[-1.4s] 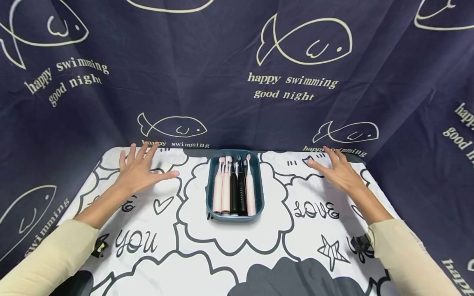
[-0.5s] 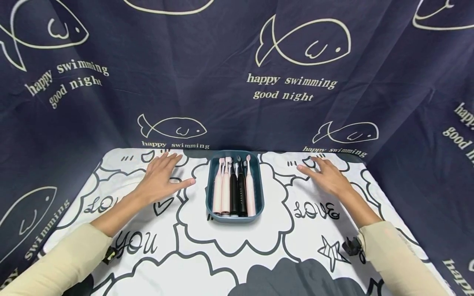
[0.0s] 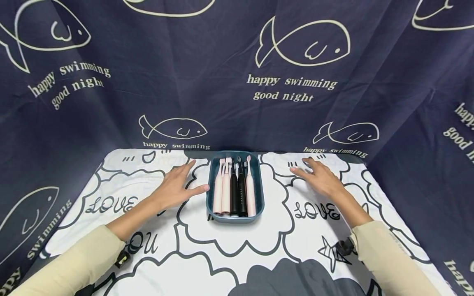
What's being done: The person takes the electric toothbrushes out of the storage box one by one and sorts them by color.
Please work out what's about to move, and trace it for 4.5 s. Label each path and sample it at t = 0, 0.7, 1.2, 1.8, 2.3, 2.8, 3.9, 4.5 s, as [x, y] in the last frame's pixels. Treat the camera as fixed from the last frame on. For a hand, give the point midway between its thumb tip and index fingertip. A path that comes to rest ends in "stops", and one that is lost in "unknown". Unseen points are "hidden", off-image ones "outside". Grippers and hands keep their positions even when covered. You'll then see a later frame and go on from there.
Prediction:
left hand: [204, 172] [223, 184] [227, 187] [226, 189] unknown
right hand: [303, 163] [291, 165] [280, 167] [272, 170] [267, 169] [254, 173] [254, 182] [253, 173]

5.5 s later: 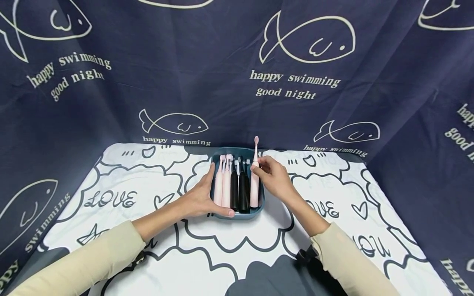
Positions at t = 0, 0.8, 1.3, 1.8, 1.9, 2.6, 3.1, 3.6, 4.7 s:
pink electric toothbrush: [255, 176] [260, 163] [272, 150] [286, 140] [288, 139] [282, 138] [274, 137] stops
right hand: [259, 164] [266, 156] [277, 144] [291, 134] [293, 134] [287, 132] [278, 131] [277, 132] [282, 137]

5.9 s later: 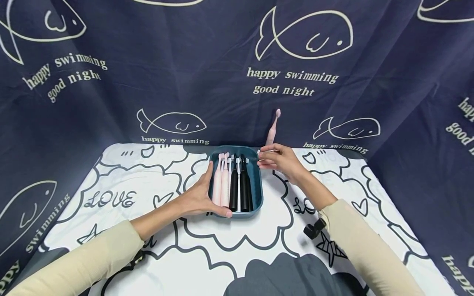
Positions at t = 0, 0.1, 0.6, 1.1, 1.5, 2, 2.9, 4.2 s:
pink electric toothbrush: [225, 183] [225, 183] [225, 183] [225, 183] [225, 183] [226, 182] [226, 180] [238, 178]
right hand: [265, 152] [263, 151] [243, 157] [232, 166] [230, 173] [228, 173] [230, 170] [246, 164]

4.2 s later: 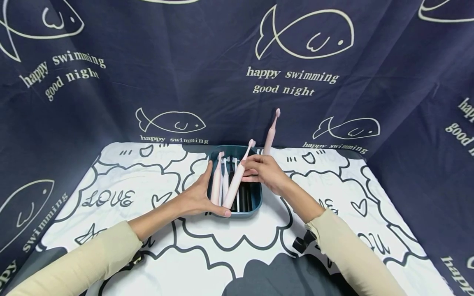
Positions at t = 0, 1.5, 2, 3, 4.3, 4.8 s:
pink electric toothbrush: [237, 178] [281, 149] [286, 142] [282, 134] stops
right hand: [246, 164] [291, 138] [295, 133] [289, 127] [287, 131] [290, 143]

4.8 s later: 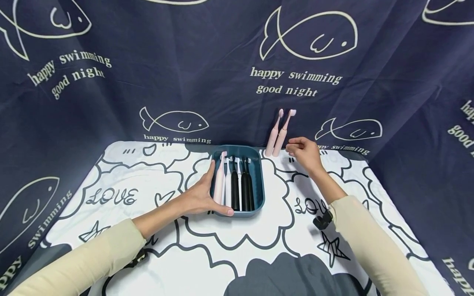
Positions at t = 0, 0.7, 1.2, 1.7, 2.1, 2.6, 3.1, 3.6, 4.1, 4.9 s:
pale pink electric toothbrush: [219, 180] [219, 180] [219, 180] [219, 180] [219, 180] [219, 180] [219, 181] [220, 181] [222, 179] [229, 172]
right hand: [293, 143] [280, 157] [264, 153] [248, 158] [237, 164] [228, 173] [223, 178] [223, 179] [225, 176] [235, 167]

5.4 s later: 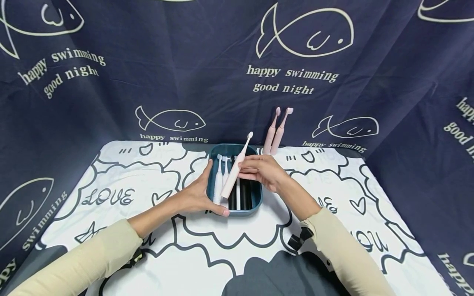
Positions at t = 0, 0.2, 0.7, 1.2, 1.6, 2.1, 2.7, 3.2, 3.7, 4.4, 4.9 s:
pale pink electric toothbrush: [236, 169] [240, 166] [252, 161] [263, 156] [274, 151] [282, 147] [280, 142] [277, 139] stops
right hand: [243, 164] [248, 161] [262, 156] [272, 152] [283, 147] [290, 143] [286, 141] [282, 139] stops

